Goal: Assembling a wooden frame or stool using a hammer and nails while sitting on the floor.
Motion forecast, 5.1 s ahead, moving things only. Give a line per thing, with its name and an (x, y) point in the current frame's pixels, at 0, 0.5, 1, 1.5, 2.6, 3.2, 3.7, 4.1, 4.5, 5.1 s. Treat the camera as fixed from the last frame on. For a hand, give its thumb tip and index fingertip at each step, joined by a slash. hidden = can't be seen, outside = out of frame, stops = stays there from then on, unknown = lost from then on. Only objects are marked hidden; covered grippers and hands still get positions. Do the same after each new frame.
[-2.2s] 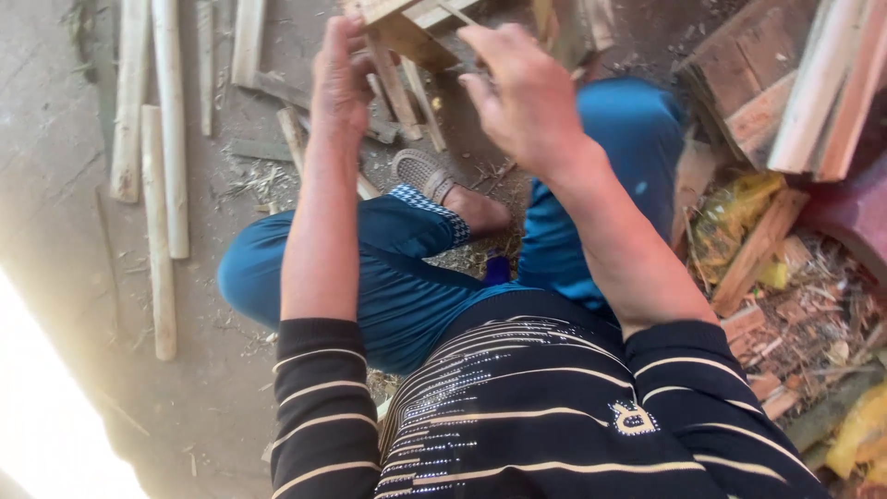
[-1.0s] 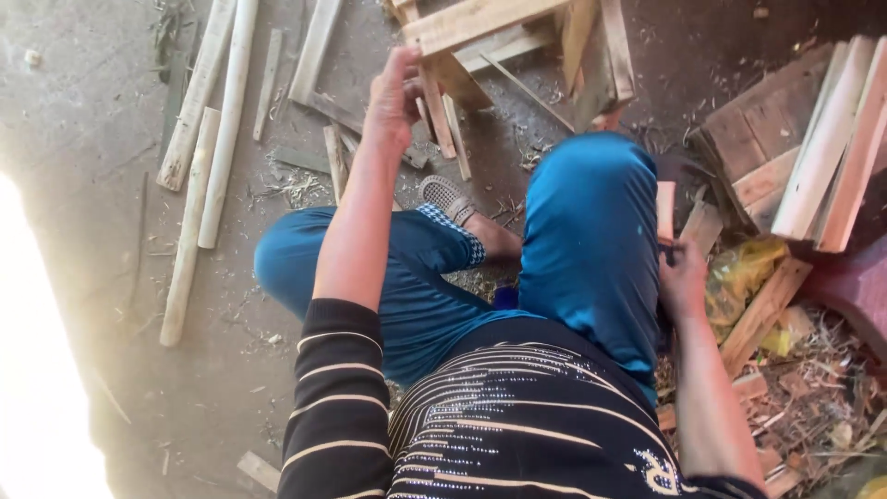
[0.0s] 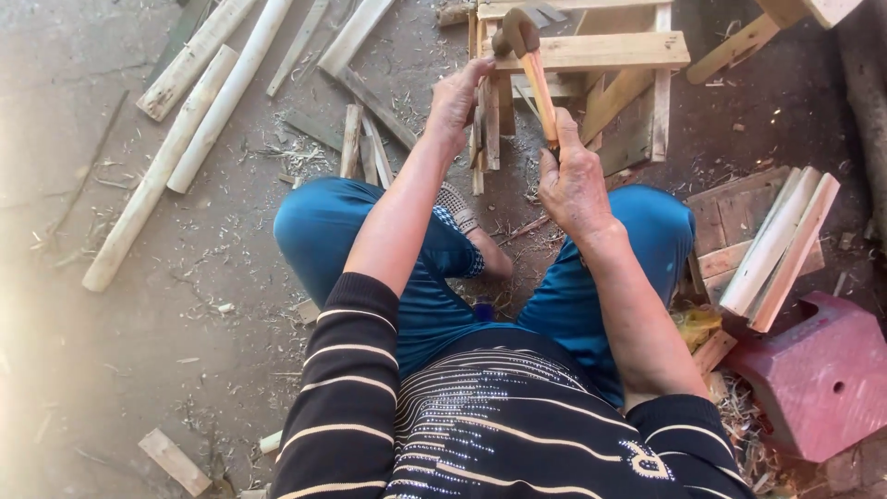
hammer with wooden handle and black grip: (539, 89) (540, 93) (545, 98) (535, 97) (540, 91) (528, 91) (519, 102) (578, 116) (727, 142) (679, 264)
left hand: (488, 63)/(493, 68) (488, 66)/(492, 72) (486, 69)/(490, 75) (488, 68)/(492, 75) (485, 67)/(490, 78) (481, 67)/(491, 76) (483, 69)/(487, 83) (479, 66)/(488, 74) (475, 52)/(481, 60) (509, 71)/(478, 35)
right hand: (545, 152)/(558, 101) (542, 155)/(558, 105) (545, 159)/(561, 107) (538, 160)/(551, 106) (544, 156)/(555, 103) (535, 154)/(543, 105) (531, 150)/(543, 105) (568, 141)/(586, 91) (699, 167)/(716, 147) (656, 267)/(658, 266)

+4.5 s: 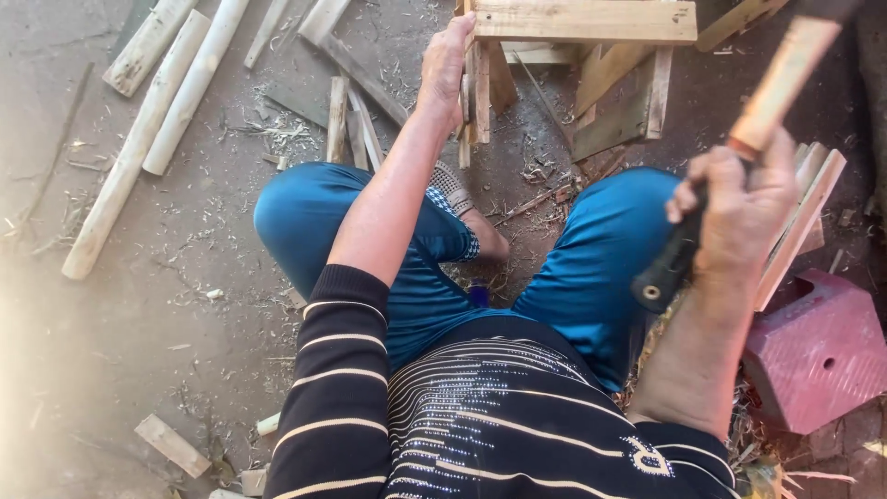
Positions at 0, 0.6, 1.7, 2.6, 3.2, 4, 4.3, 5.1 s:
hammer with wooden handle and black grip: (755, 128) (679, 245) hidden hidden hidden (655, 244) stops
short tan wooden slat: (585, 21) (585, 21) (590, 18) hidden hidden (616, 259) stops
left hand: (470, 17)/(476, 26) (507, 38)/outside (504, 48)/outside (488, 60)/(466, 2) (491, 18)/(487, 14) (492, 14)/(488, 12) (491, 5)/(486, 7) (494, 22)/(479, 16)
right hand: (715, 150)/(734, 127) (657, 247)/(658, 245) (602, 52)/outside (734, 11)/(737, 12) (664, 261)/(661, 258) (685, 46)/(684, 36) (639, 44)/(652, 25) (649, 67)/(654, 44)

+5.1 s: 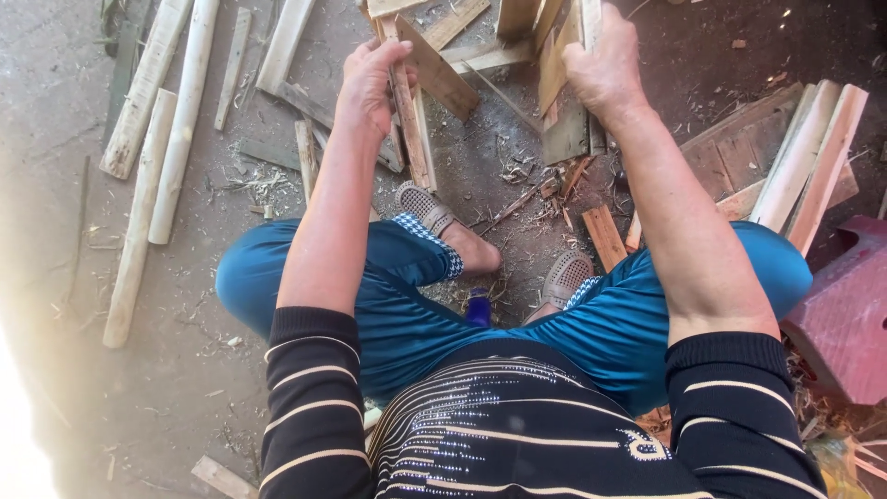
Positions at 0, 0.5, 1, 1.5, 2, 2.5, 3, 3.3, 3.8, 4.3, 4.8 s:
wooden crate-like frame: (492, 55) (504, 68) (514, 86) (509, 75) (528, 16) outside outside outside outside (577, 21) (613, 59)
left hand: (407, 42)/(396, 36) (420, 63)/(410, 46) (425, 82)/(410, 51) (420, 104)/(393, 50) (452, 70)/(415, 3) (436, 26)/outside (487, 54)/outside (507, 63)/(466, 15) (566, 99)/(538, 50) (628, 126)/(623, 94) (638, 164)/(631, 124)
right hand: (582, 48)/(584, 21) (600, 79)/(600, 51) (607, 99)/(613, 51) (616, 98)/(626, 53) (656, 21)/outside outside outside outside outside (662, 23)/(690, 4) (677, 32)/(705, 12)

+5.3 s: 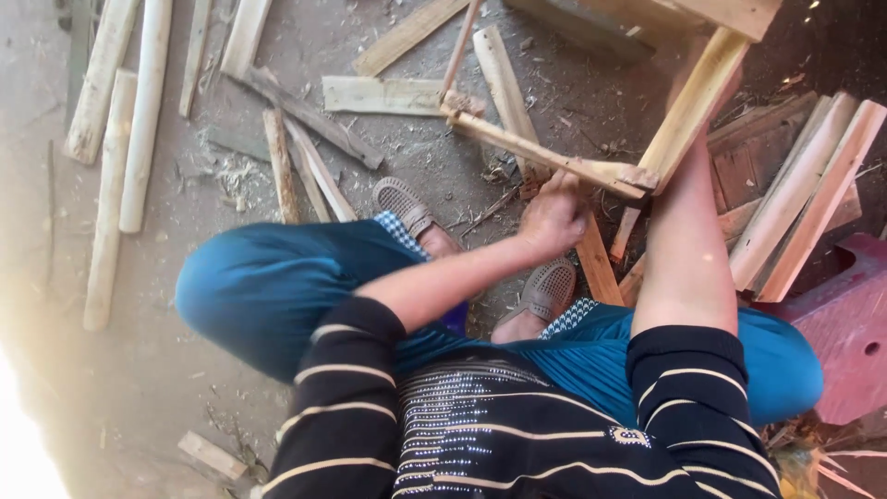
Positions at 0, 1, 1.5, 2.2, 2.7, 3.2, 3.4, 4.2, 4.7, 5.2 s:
pale grey-white flat plank: (387, 96) (387, 96) (387, 96) (389, 97) (312, 81) (312, 109) stops
wide light-brown plank: (509, 100) (509, 100) (509, 100) (509, 100) (486, 128) (468, 194) (457, 203) (236, 129) (251, 140) (251, 140)
narrow yellowish wooden slat: (410, 30) (410, 30) (410, 30) (410, 30) (410, 30) (410, 30) (410, 30) (410, 30) (410, 30) (393, 65)
left hand: (577, 215)/(577, 164) (426, 163)/(404, 114) (413, 148)/(393, 104) (367, 112)/(356, 88) (320, 100)/(308, 103) (418, 177)/(404, 152) (454, 203)/(456, 186) (267, 147)/(226, 130) (379, 83)/(353, 44) (380, 102)/(370, 98)
right hand: (695, 50)/(700, 43) (519, 194)/(539, 160) (502, 192)/(526, 160) (515, 176)/(550, 154) (505, 198)/(515, 185) (473, 251)/(480, 233) (457, 276)/(468, 258) (466, 263)/(466, 235) (472, 246)/(471, 225) (470, 250)/(467, 230)

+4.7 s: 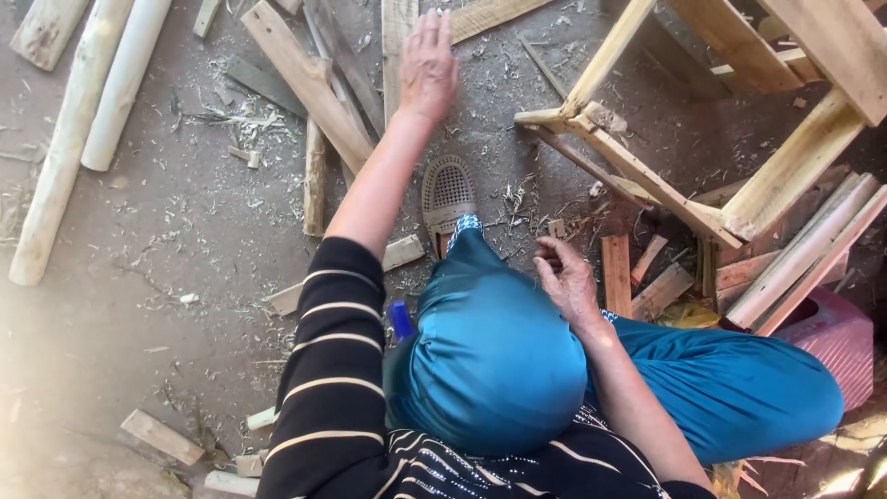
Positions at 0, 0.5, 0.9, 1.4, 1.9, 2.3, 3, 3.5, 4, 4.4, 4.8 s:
wide light-brown plank: (310, 86) (310, 86) (310, 86) (323, 107) (344, 125) (354, 115) (272, 110) stops
narrow yellowish wooden slat: (492, 14) (474, 40) (375, 82) (386, 91) (386, 91) (386, 91) (386, 91) (383, 58) (447, 38) (576, 13) (579, 33)
left hand: (453, 57)/(441, 6) (452, 79)/(444, 73) (395, 127)/(387, 133) (363, 128)/(308, 114) (350, 139)/(333, 101) (356, 144)/(351, 99) (356, 160)/(338, 147) (422, 102)/(378, 64) (439, 106)/(447, 70) (554, 76)/(561, 50) (571, 82)/(580, 60)
right hand: (536, 262)/(538, 239) (521, 261)/(521, 240) (523, 269)/(521, 242) (527, 273)/(522, 242) (523, 276)/(521, 244) (522, 269)/(521, 244) (524, 275)/(520, 244) (517, 265)/(516, 243) (519, 264)/(518, 245) (523, 268)/(522, 251) (519, 269)/(518, 253)

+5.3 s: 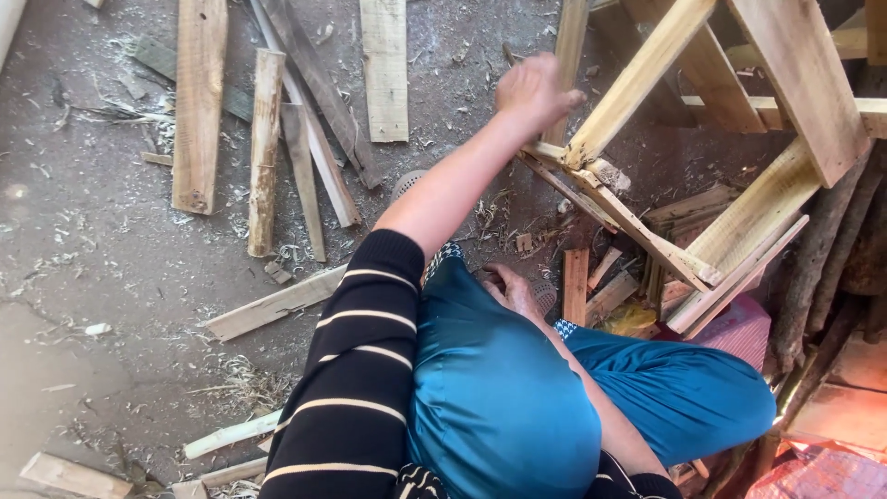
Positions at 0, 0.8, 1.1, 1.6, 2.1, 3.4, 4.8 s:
narrow yellowish wooden slat: (568, 58) (564, 72) (563, 78) (564, 61) (561, 76) (569, 99) (824, 209)
left hand: (577, 99)/(545, 76) (570, 80)/(559, 64) (569, 74)/(542, 50) (563, 78)/(546, 52) (609, 19)/(579, 31) (621, 68)/(601, 47) (709, 194)/(720, 111)
right hand: (485, 283)/(484, 265) (484, 293)/(481, 272) (482, 290)/(479, 271) (481, 288)/(479, 272) (479, 294)/(479, 271) (482, 294)/(480, 277) (556, 315)/(559, 299)

